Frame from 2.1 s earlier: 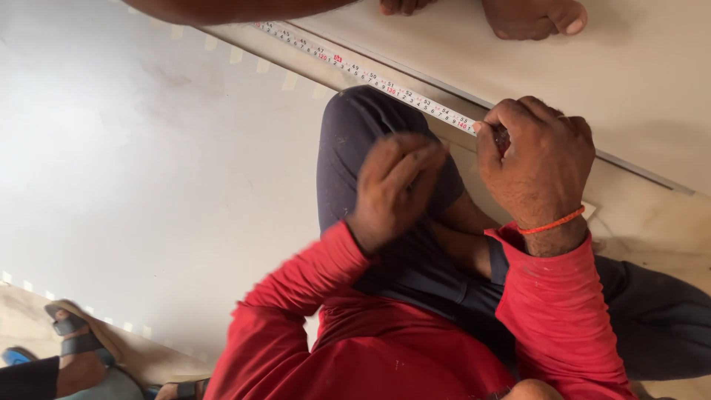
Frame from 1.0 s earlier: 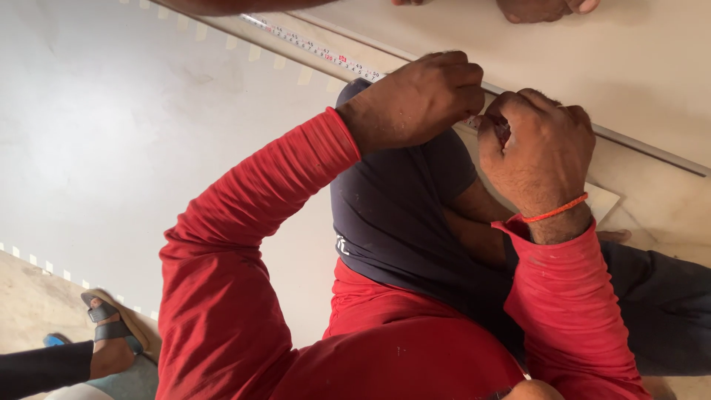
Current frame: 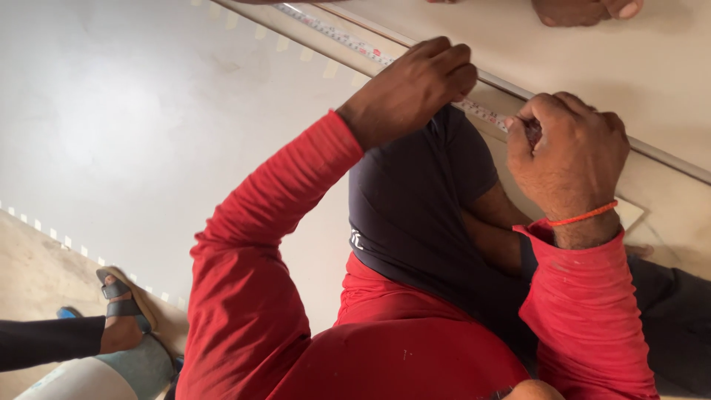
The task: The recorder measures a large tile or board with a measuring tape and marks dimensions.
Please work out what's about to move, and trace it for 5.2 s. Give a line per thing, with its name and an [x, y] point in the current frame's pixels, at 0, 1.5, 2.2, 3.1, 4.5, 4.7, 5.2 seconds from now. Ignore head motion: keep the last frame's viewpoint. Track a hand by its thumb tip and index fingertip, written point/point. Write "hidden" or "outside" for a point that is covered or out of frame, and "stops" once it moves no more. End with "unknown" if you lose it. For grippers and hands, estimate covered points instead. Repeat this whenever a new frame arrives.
red measuring tape with white blade: [491, 117] [482, 121] [482, 126] [476, 137] [458, 121] [456, 117] [440, 110]
left hand: [460, 89]/[458, 85] [426, 77]/[420, 75] [421, 75]/[419, 76] [453, 134]/[467, 124] [435, 125]/[447, 116] [436, 124]/[446, 116] [438, 142]/[438, 122]
right hand: [518, 124]/[528, 130] [504, 122]/[519, 129] [500, 131]/[508, 134] [489, 142]/[491, 145] [467, 132]/[490, 136] [464, 127]/[478, 125] [457, 126]/[474, 130]

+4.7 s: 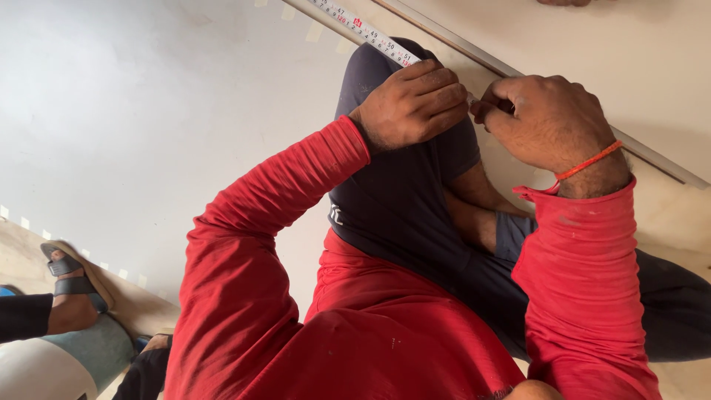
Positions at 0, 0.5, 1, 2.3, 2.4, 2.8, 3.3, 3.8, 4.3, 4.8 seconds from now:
red measuring tape with white blade: [472, 103] [456, 95] [455, 95] [464, 94] [465, 93] [466, 95] [469, 95] [469, 97] [457, 87] [460, 88]
left hand: [451, 109]/[462, 101] [452, 127]/[457, 106] [473, 147]/[447, 99] [429, 86]/[439, 75] [431, 85]/[443, 76] [431, 89]/[447, 78] [450, 103]/[450, 83] [436, 95]/[453, 83] [438, 101]/[451, 94] [445, 99]/[453, 88]
right hand: [479, 115]/[492, 115] [472, 113]/[487, 120] [477, 111]/[489, 118] [485, 109]/[498, 122] [486, 109]/[498, 124] [487, 110]/[497, 127] [488, 109]/[500, 128] [490, 112]/[498, 127] [468, 105]/[482, 114] [469, 105]/[483, 116]

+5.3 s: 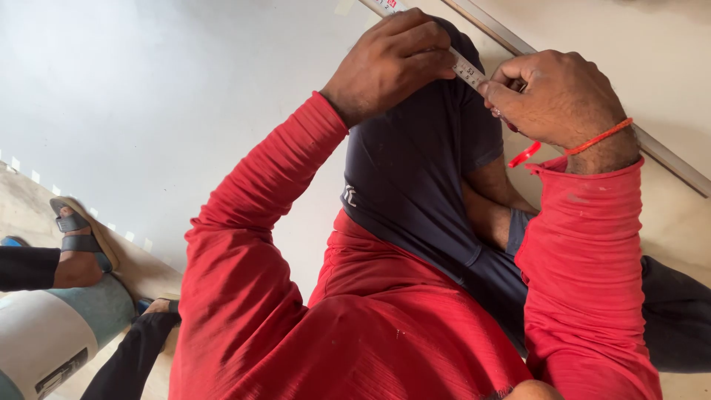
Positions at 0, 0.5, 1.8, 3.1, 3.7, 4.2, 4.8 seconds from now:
red measuring tape with white blade: [471, 74] [473, 80] [466, 77] [456, 71] [454, 68] stops
left hand: [443, 74]/[449, 61] [435, 74]/[457, 66] [438, 79]/[448, 68] [418, 64]/[432, 54] [419, 66]/[427, 54] [424, 68]/[424, 54] [415, 58]/[428, 52]
right hand: [483, 91]/[496, 108] [485, 98]/[497, 113] [460, 92]/[477, 87] [463, 93]/[484, 104] [463, 89]/[485, 101] [462, 87]/[484, 96] [463, 85]/[483, 102]

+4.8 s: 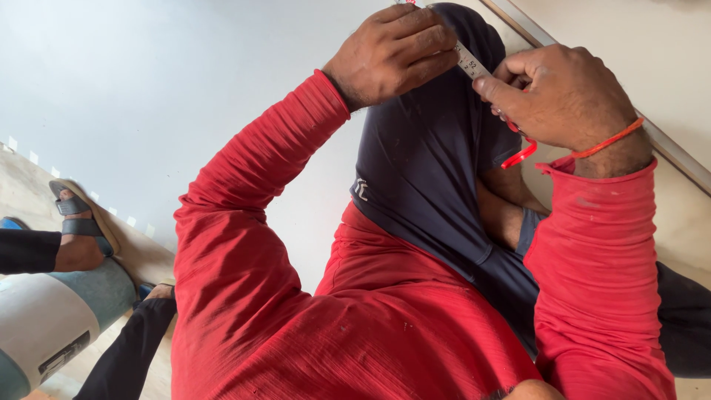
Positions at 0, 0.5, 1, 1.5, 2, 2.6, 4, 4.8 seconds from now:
red measuring tape with white blade: [472, 66] [467, 58] [466, 62] [461, 64] [466, 68] [468, 64] [462, 48] [477, 51]
left hand: [435, 58]/[449, 52] [439, 59]/[449, 53] [446, 77]/[448, 61] [399, 68]/[399, 63] [457, 99]/[454, 62] [447, 52]/[453, 69] [428, 40]/[437, 31] [457, 67]/[466, 54]
right hand: [481, 88]/[500, 106] [478, 75]/[489, 88] [469, 82]/[486, 78] [467, 92]/[484, 92] [466, 87]/[484, 87] [468, 80]/[487, 84] [470, 69]/[488, 88] [484, 70]/[486, 83]

